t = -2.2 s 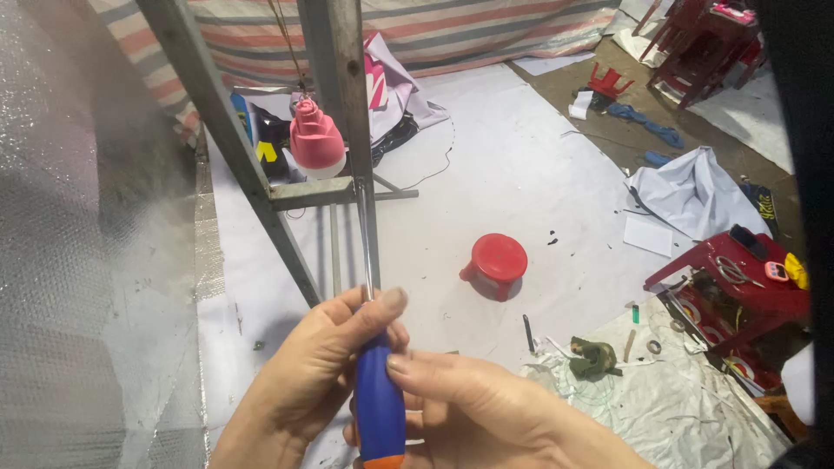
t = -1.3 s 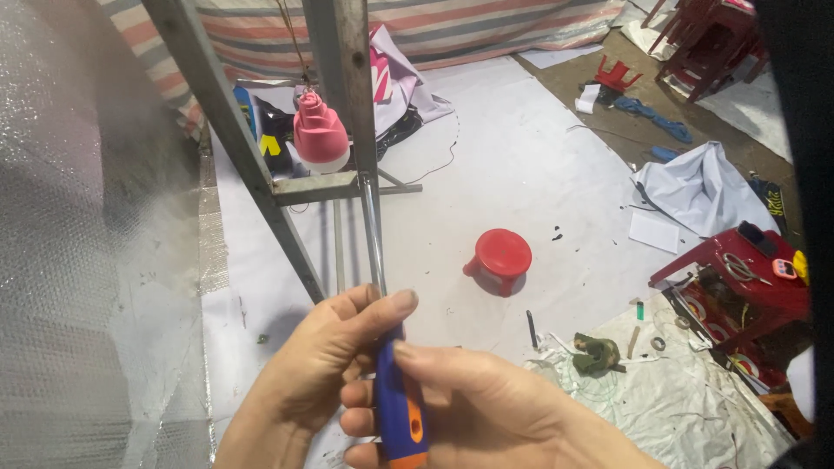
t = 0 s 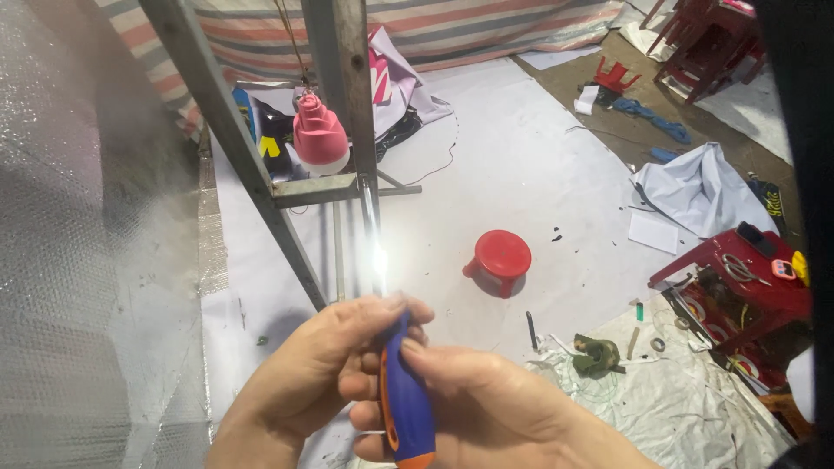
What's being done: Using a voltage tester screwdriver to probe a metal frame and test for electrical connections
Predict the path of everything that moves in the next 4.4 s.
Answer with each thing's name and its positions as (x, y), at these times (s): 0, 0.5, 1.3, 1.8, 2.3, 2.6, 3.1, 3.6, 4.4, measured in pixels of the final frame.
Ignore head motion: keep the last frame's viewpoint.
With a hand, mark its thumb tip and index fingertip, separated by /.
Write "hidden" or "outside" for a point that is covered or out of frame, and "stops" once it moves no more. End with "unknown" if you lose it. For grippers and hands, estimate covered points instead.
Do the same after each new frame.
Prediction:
blue and orange screwdriver: (395, 339) (395, 329) (404, 335) (398, 341) (387, 353) (384, 358) (357, 328) (365, 326) (384, 322)
left hand: (401, 303)/(427, 320) (389, 301)/(423, 299) (405, 287)/(415, 308) (416, 299)/(434, 302) (401, 311)/(421, 315) (398, 314)/(414, 317) (398, 308)/(403, 339) (367, 206)/(372, 194) (371, 198)/(380, 190)
right hand: (404, 348)/(367, 371) (403, 334)/(360, 376) (410, 324)/(368, 364) (405, 344)/(377, 379) (391, 349)/(374, 377) (387, 353)/(398, 365) (375, 351)/(343, 326) (358, 341)/(333, 375) (372, 323)/(362, 366)

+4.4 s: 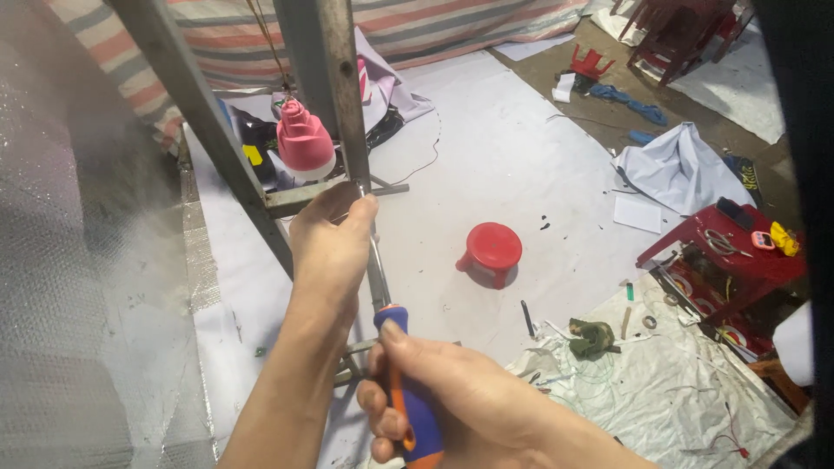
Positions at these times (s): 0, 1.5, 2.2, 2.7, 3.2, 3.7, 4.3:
blue and orange screwdriver: (391, 323) (396, 328) (396, 324) (403, 324) stops
left hand: (367, 201)/(375, 193) (362, 182)/(363, 181) (357, 190)/(351, 187) (356, 202)/(361, 192) (373, 208)/(376, 189) (387, 210)/(381, 195) (387, 209)/(370, 191)
right hand: (379, 324)/(373, 368) (397, 332)/(386, 368) (399, 334)/(371, 351) (399, 340)/(395, 356) (400, 342)/(403, 354) (402, 336)/(411, 352) (417, 331)/(387, 353)

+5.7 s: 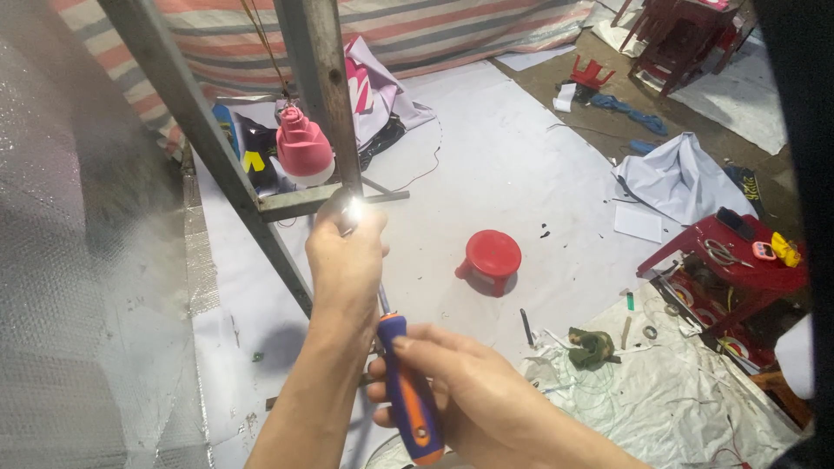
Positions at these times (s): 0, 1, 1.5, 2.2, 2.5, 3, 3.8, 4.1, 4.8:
left hand: (379, 212)/(369, 199) (379, 219)/(369, 185) (377, 216)/(355, 194) (360, 213)/(344, 191) (360, 213)/(344, 194) (356, 202)/(345, 198) (354, 198)/(342, 197) (347, 191)/(355, 193) (338, 212)/(334, 194)
right hand: (392, 340)/(382, 347) (394, 334)/(395, 340) (396, 330)/(393, 336) (395, 329)/(393, 339) (407, 325)/(380, 347) (399, 330)/(395, 349) (407, 327)/(377, 345) (394, 337)/(394, 333) (401, 330)/(378, 345)

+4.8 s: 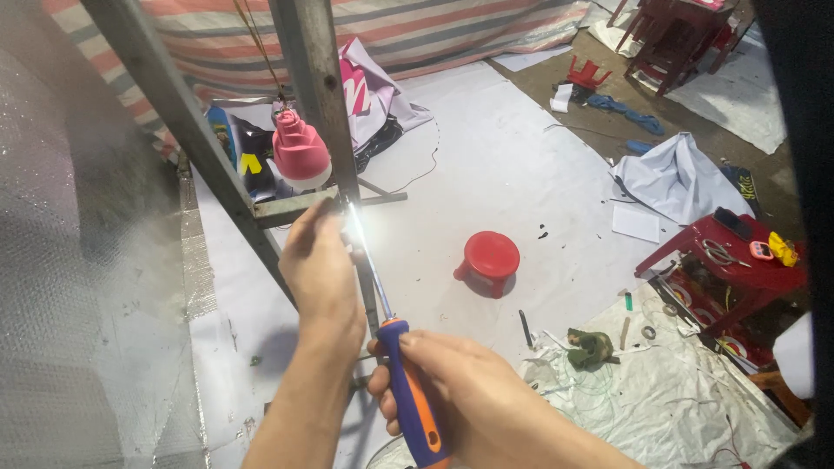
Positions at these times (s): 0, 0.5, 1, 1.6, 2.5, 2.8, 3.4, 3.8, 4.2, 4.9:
left hand: (337, 217)/(333, 199) (374, 219)/(351, 188) (375, 239)/(350, 189) (364, 229)/(348, 197) (354, 216)/(338, 200) (350, 219)/(341, 186) (368, 222)/(356, 191) (363, 215)/(351, 197) (358, 207)/(347, 204) (344, 194)/(353, 200)
right hand: (402, 338)/(379, 353) (392, 340)/(399, 347) (395, 348)/(373, 373) (388, 347)/(382, 355) (391, 333)/(367, 352) (393, 342)/(393, 338) (394, 341)/(397, 341) (398, 336)/(373, 350) (399, 336)/(367, 353) (390, 346)/(372, 351)

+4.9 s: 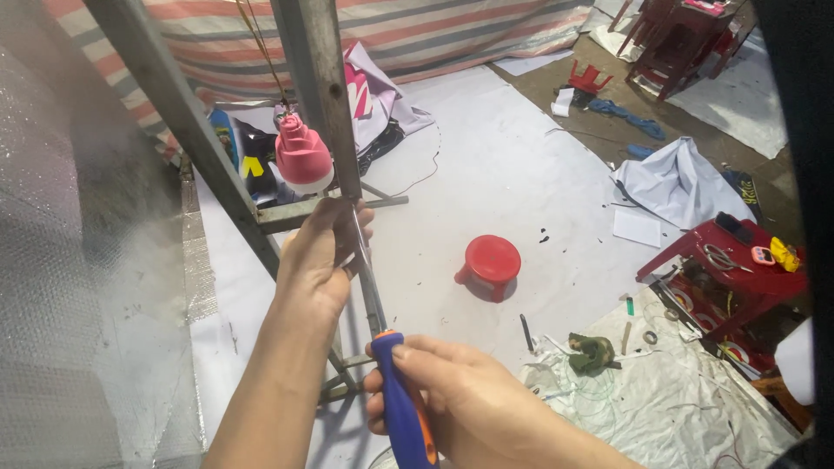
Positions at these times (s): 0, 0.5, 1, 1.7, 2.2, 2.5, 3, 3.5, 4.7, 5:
blue and orange screwdriver: (387, 344) (389, 342) (386, 341) (388, 333) (387, 339) (384, 341) (385, 342) (390, 339) (356, 346) (359, 348)
left hand: (348, 198)/(357, 204) (343, 197)/(355, 199) (349, 204)/(352, 195) (349, 196)/(349, 202) (349, 200)/(346, 204) (344, 197)/(351, 205) (346, 200)/(350, 202) (350, 202)/(347, 209) (361, 260)/(377, 272) (360, 259)/(384, 264)
right hand: (394, 349)/(376, 355) (391, 352)/(368, 354) (393, 345)/(360, 357) (387, 343)/(381, 346) (379, 354)/(375, 361) (383, 337)/(357, 360) (384, 339)/(357, 359) (381, 350)/(392, 352) (349, 362)/(336, 378) (328, 379)/(309, 397)

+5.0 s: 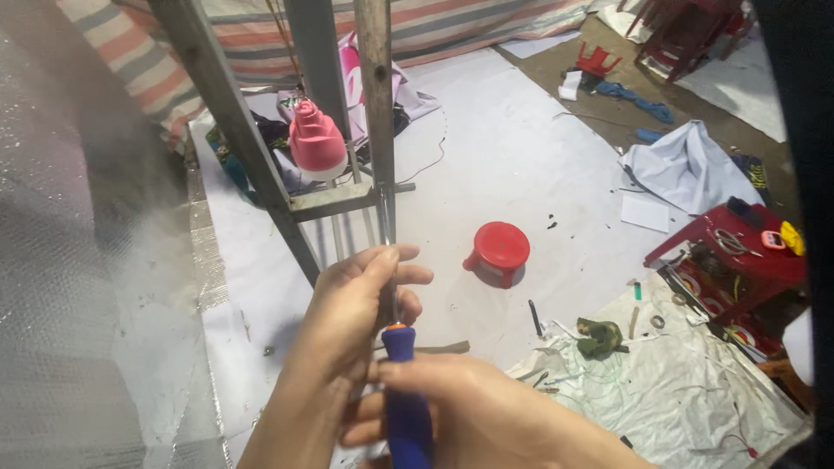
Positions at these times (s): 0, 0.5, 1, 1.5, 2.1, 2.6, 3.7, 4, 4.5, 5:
blue and orange screwdriver: (399, 339) (386, 338) (389, 340) (401, 364) (418, 338) (429, 372) (431, 359) (414, 341) (424, 337) (421, 339)
left hand: (394, 250)/(416, 254) (389, 248)/(401, 231) (399, 256)/(415, 285) (418, 246)/(431, 251) (422, 274)/(434, 296) (423, 254)/(437, 259) (421, 248)/(439, 252) (436, 259)/(426, 266) (437, 255)/(431, 262) (433, 265)/(426, 271)
right hand: (374, 370)/(354, 388) (378, 422)/(346, 419) (352, 416)/(358, 402) (398, 402)/(358, 461) (395, 410)/(415, 433) (435, 395)/(427, 458) (439, 414)/(400, 439) (412, 419)/(407, 440) (437, 371)/(424, 411) (412, 401)/(418, 429)

